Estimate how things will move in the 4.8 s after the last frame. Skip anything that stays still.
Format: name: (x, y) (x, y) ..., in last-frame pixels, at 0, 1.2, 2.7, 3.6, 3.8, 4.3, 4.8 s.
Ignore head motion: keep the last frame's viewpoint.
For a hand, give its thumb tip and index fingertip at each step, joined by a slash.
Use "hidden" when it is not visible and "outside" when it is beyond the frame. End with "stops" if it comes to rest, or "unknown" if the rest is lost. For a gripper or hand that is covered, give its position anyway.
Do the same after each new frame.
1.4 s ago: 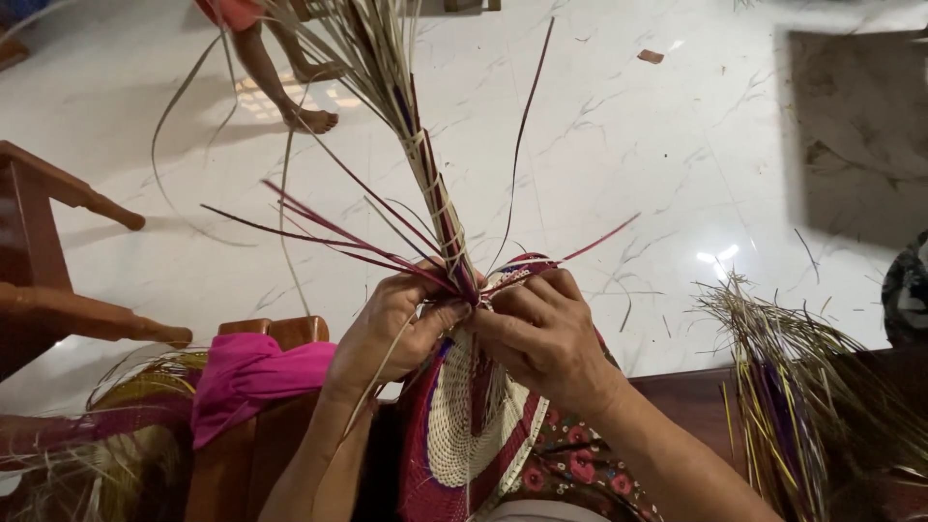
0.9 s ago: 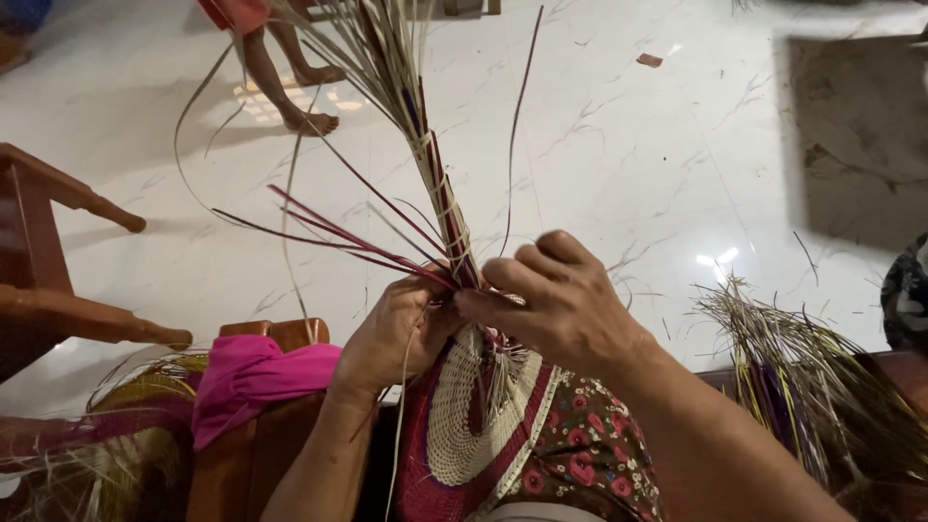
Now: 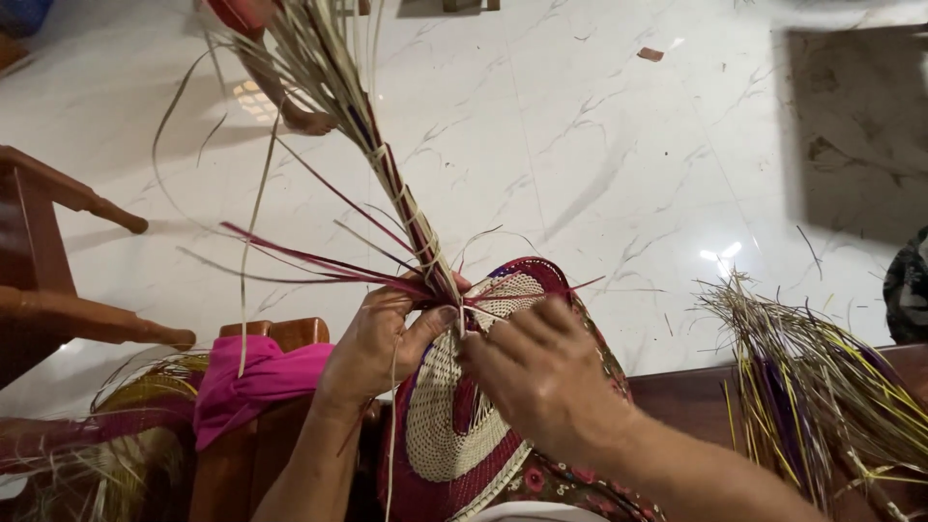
maroon and cream woven fan with long straw handle: (448, 291) (447, 305) (442, 284) (447, 299) (446, 297) (469, 296) (480, 285)
left hand: (453, 312)/(466, 285) (452, 325)/(475, 309) (448, 332)/(450, 342) (459, 324)/(473, 303) (451, 330)/(459, 307) (440, 283)/(458, 261) (502, 327)/(484, 261)
right hand: (466, 350)/(467, 346) (472, 351)/(484, 331) (468, 319)/(459, 304) (482, 362)/(470, 348) (483, 340)/(474, 323) (452, 361)/(463, 348) (416, 247)/(426, 262)

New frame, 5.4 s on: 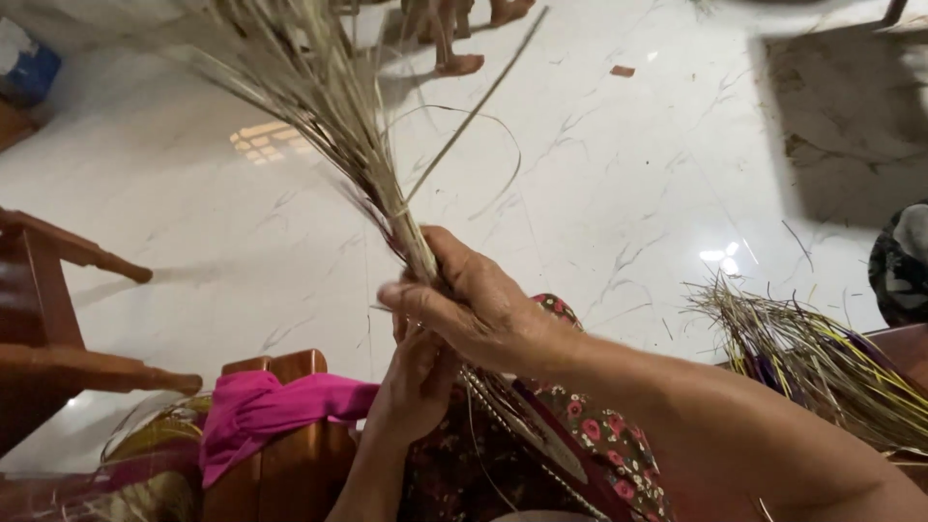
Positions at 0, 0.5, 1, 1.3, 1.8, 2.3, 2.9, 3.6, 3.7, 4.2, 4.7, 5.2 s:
maroon and cream woven fan with long straw handle: (442, 304) (444, 325) (462, 321) (468, 312) (484, 301) (484, 304) (481, 300) (481, 300) (478, 301) (470, 298) (461, 308) (468, 307)
left hand: (463, 341)/(478, 307) (457, 349)/(472, 332) (463, 355)/(464, 303) (479, 345)/(488, 329) (495, 325)/(493, 324) (491, 330)/(496, 335) (483, 325)/(497, 307) (483, 323)/(493, 322) (478, 325)/(490, 323) (470, 322)/(486, 317) (464, 334)/(476, 323) (478, 330)/(480, 335)
right hand: (392, 294)/(390, 247) (485, 358)/(485, 363) (489, 308)/(489, 308) (495, 295)/(497, 285) (523, 358)/(521, 342) (512, 343)/(511, 348) (488, 368)/(501, 331) (508, 356)/(501, 360) (508, 357)/(490, 359) (480, 341)/(491, 334) (502, 343)/(494, 336) (511, 341)/(502, 338)

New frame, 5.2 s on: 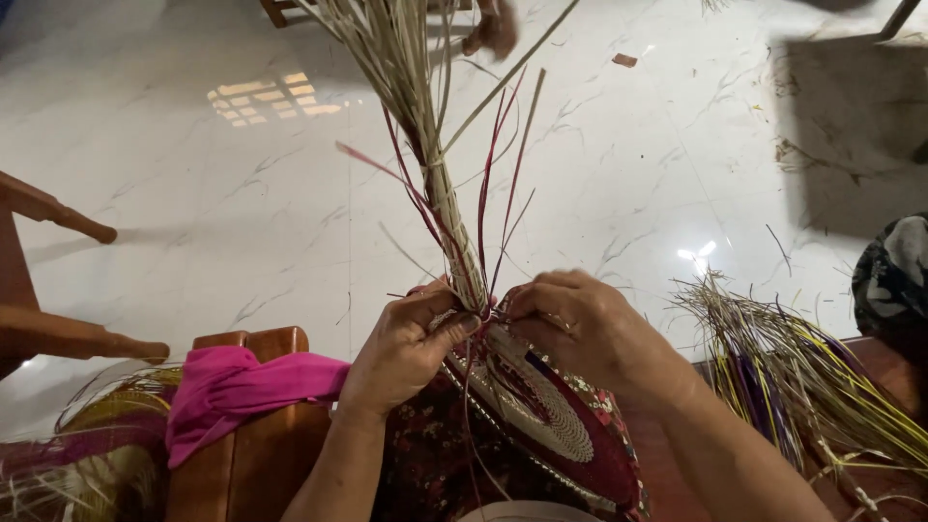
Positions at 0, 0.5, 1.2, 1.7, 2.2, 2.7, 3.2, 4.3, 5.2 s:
maroon and cream woven fan with long straw handle: (474, 296) (475, 295) (468, 294) (468, 292) (466, 292) (444, 305) (442, 298) (439, 307) (429, 320)
left hand: (485, 321)/(486, 326) (483, 317)/(489, 299) (462, 316)/(483, 304) (463, 314)/(483, 310) (468, 322)/(464, 331) (455, 331)/(417, 375) (451, 327)/(412, 368) (457, 333)/(443, 357) (443, 341)/(429, 378)
right hand: (516, 335)/(507, 330) (522, 359)/(504, 341) (499, 338)/(500, 334) (469, 332)/(475, 318) (497, 351)/(502, 363) (498, 375)/(499, 369) (510, 363)/(509, 367) (488, 376)/(510, 398) (551, 394)/(540, 378)

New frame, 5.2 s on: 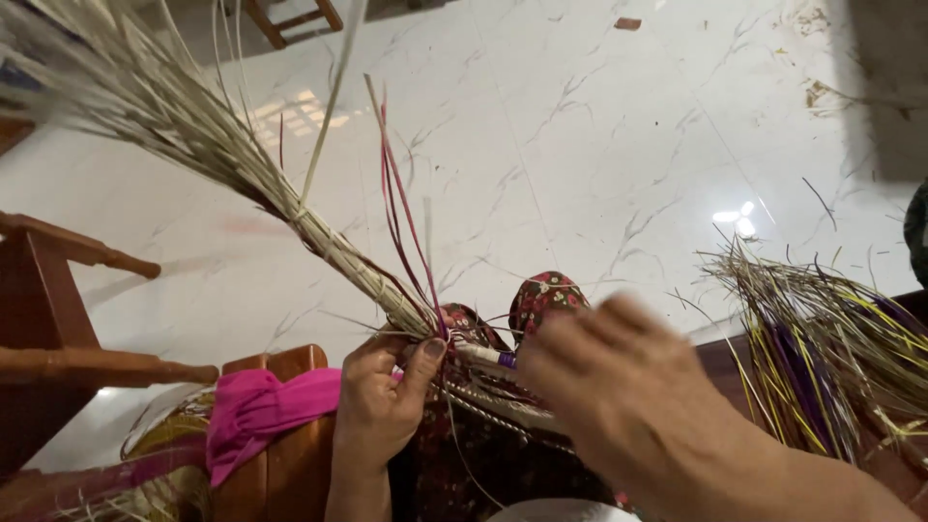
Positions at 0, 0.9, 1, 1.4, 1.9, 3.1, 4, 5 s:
maroon and cream woven fan with long straw handle: (420, 325) (422, 323) (422, 321) (421, 322) (428, 320) (450, 314) (456, 309) (455, 319)
left hand: (436, 345)/(427, 382) (435, 354)/(408, 398) (436, 353)/(415, 398) (437, 344)/(453, 332) (440, 345)/(420, 380) (466, 339)/(477, 332) (468, 341)/(465, 366) (466, 344)/(478, 333)
right hand: (537, 393)/(525, 378) (459, 345)/(478, 347) (460, 338)/(467, 343) (485, 332)/(483, 321) (492, 356)/(488, 351) (492, 341)/(511, 349) (491, 347)/(490, 347) (511, 359)/(507, 358)

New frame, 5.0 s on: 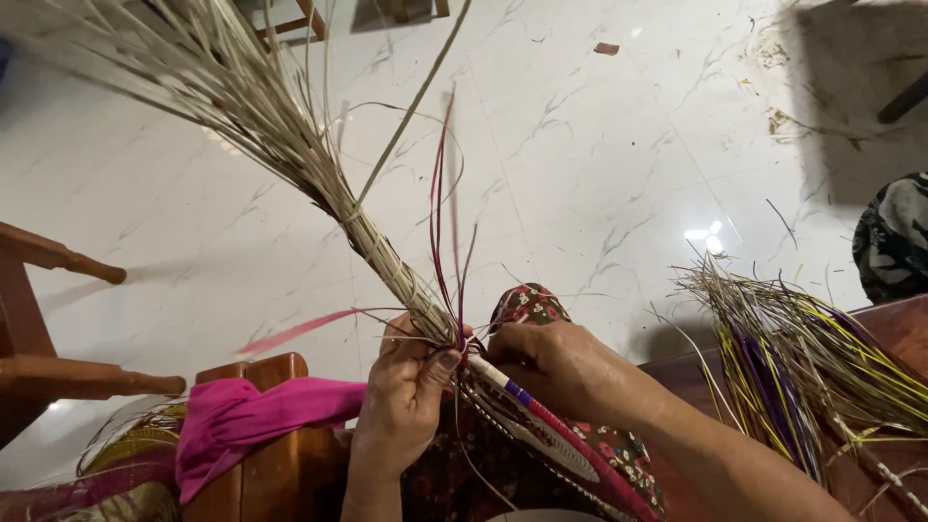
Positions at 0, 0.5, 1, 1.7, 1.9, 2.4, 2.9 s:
maroon and cream woven fan with long straw handle: (442, 329) (447, 328) (442, 320) (423, 325) stops
left hand: (454, 354)/(465, 343) (459, 359)/(448, 395) (451, 359)/(452, 372) (441, 358)/(423, 402) (440, 353)/(448, 370) (422, 363)/(425, 381) (440, 353)/(430, 390)
right hand: (497, 369)/(493, 368) (502, 362)/(491, 361) (460, 340)/(459, 357) (526, 274)/(522, 275) (442, 349)/(442, 328) (437, 340)/(452, 325) (448, 333)/(454, 318)

